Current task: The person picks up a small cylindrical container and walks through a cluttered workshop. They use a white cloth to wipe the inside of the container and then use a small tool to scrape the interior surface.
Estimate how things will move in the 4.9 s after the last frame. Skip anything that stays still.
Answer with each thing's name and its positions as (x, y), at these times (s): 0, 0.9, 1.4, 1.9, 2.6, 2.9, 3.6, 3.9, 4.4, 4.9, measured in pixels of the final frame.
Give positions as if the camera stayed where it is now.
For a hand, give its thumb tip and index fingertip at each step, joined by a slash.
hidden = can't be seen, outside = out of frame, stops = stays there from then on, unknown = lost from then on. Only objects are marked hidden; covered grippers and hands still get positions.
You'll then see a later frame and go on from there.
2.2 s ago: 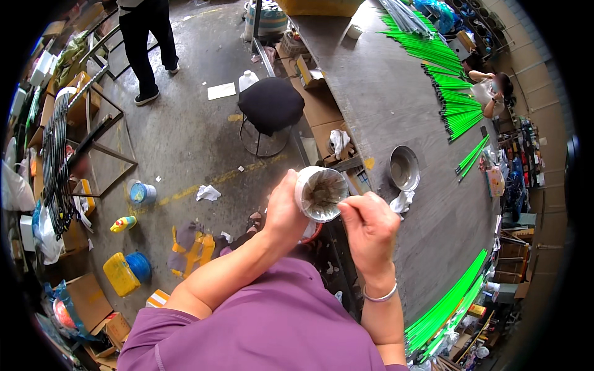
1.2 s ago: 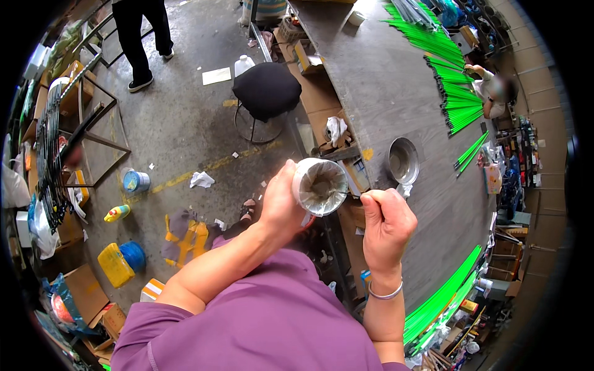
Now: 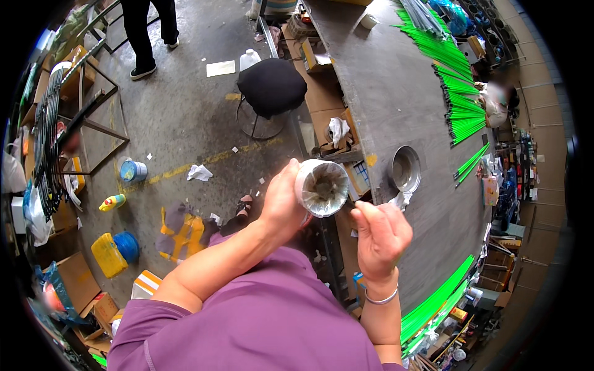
thin metal scraping stick: (343, 202) (335, 190) (338, 190) (341, 197) (336, 205) (332, 197) (333, 205) (331, 200) (339, 204) (334, 197)
right hand: (352, 208)/(360, 204) (346, 202)/(351, 194) (351, 202)/(358, 197) (352, 202)/(358, 197) (342, 208)/(350, 202) (342, 211)/(348, 206) (339, 215)/(347, 210) (345, 214)/(351, 211) (349, 210)/(354, 207) (347, 208)/(354, 204)

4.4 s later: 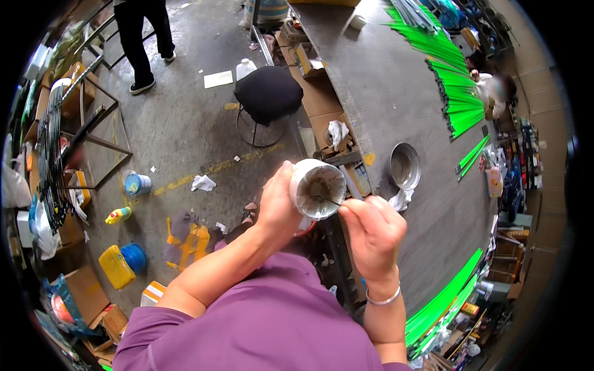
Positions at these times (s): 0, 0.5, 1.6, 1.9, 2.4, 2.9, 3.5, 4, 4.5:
thin metal scraping stick: (332, 202) (327, 196) (322, 195) (334, 190) (339, 188) (338, 187) (337, 190) (334, 184) (337, 183)
right hand: (343, 208)/(347, 204) (340, 205)/(346, 201) (338, 201)/(343, 196) (349, 199)/(355, 198) (350, 198)/(357, 196) (353, 195)/(361, 194) (346, 197)/(351, 195) (340, 200)/(345, 193) (343, 198)/(347, 192)

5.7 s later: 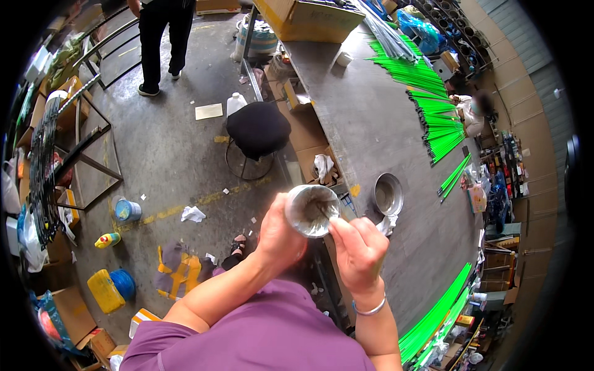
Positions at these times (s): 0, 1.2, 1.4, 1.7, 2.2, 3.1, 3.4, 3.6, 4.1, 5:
thin metal scraping stick: (324, 213) (326, 219) (323, 215) (321, 215) (322, 216) (327, 207) (324, 211) (328, 202) stops
left hand: (287, 193)/(310, 193) (280, 186)/(308, 187) (281, 186)/(307, 189) (286, 186)/(306, 187) (281, 187)/(301, 187) (279, 190)/(299, 190) (281, 189)/(299, 190) (280, 186)/(299, 187) stops

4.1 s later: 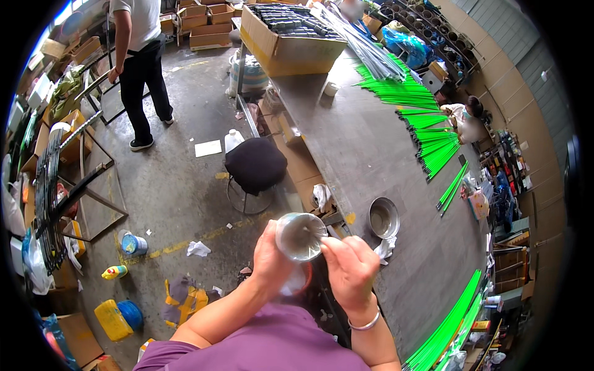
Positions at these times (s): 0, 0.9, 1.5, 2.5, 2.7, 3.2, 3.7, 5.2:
white cylindrical cup: (301, 237) (301, 236) (315, 239) (319, 239) (315, 237) (312, 238) (311, 240) (304, 239)
thin metal scraping stick: (315, 236) (319, 235) (326, 250) (331, 241) (329, 244) (321, 237) (314, 250) (323, 250)
left hand: (272, 221)/(292, 221) (273, 222)/(294, 219) (287, 221)/(307, 221) (288, 220)/(309, 220) (285, 219)/(305, 219) (279, 220)/(299, 219) (277, 222)/(299, 221) (274, 224)/(294, 221)
right hand: (321, 251)/(324, 245) (327, 249)/(329, 243) (335, 253)/(339, 249) (338, 257)/(342, 249) (336, 256)/(340, 247) (332, 253)/(334, 245) (333, 262)/(330, 252) (335, 263)/(339, 258)

